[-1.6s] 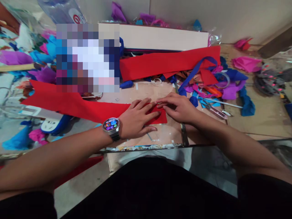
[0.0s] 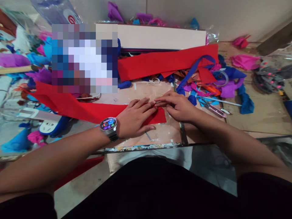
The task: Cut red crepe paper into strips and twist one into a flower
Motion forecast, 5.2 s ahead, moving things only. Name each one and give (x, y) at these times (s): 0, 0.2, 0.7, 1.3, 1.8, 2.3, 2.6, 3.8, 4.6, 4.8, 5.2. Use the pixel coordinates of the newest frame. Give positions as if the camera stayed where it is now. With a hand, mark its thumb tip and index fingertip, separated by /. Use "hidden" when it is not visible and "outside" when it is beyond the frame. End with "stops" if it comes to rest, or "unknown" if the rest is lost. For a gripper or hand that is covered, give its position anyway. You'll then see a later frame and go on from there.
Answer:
right hand: (168, 106)/(154, 101) (167, 106)/(154, 100) (168, 107)/(154, 101) (168, 106)/(154, 100) (170, 106)/(159, 103) (168, 107)/(157, 105) (167, 105)/(158, 104) (159, 110)/(156, 109) (161, 110)/(154, 111) (161, 112)/(154, 112) (165, 109)/(158, 110)

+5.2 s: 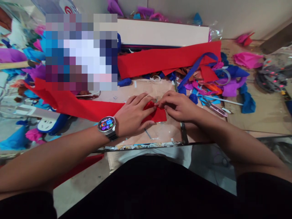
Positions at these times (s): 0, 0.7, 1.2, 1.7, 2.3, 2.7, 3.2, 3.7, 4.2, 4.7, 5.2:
left hand: (155, 123)/(157, 110) (154, 121)/(154, 113) (153, 121)/(154, 113) (153, 121)/(155, 110) (153, 121)/(155, 107) (152, 121)/(154, 104) (152, 121)/(157, 107) (152, 121)/(157, 106) (152, 122)/(159, 106) (152, 121)/(157, 104) (153, 122)/(155, 103)
right hand: (166, 108)/(159, 108) (166, 109)/(159, 110) (168, 112)/(158, 112) (170, 111)/(157, 108) (169, 110)/(156, 111) (168, 110)/(155, 111) (168, 110)/(155, 112) (171, 110)/(158, 115) (173, 110)/(165, 117) (171, 112)/(163, 118) (161, 111)/(157, 105)

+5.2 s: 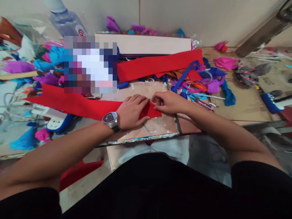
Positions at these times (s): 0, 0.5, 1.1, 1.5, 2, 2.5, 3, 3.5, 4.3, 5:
red crepe paper strip: (94, 109) (92, 110) (91, 110) (88, 111) stops
left hand: (150, 117)/(150, 101) (147, 112)/(146, 94) (140, 105)/(146, 97) (144, 103)/(143, 101) (142, 97)/(139, 100) (142, 96)/(141, 99) (143, 95)/(142, 97) stops
right hand: (156, 108)/(152, 103) (156, 108)/(147, 102) (155, 109)/(146, 103) (147, 105)/(146, 102) (147, 100)/(144, 95) (147, 99)/(145, 98) (147, 98)/(145, 97) stops

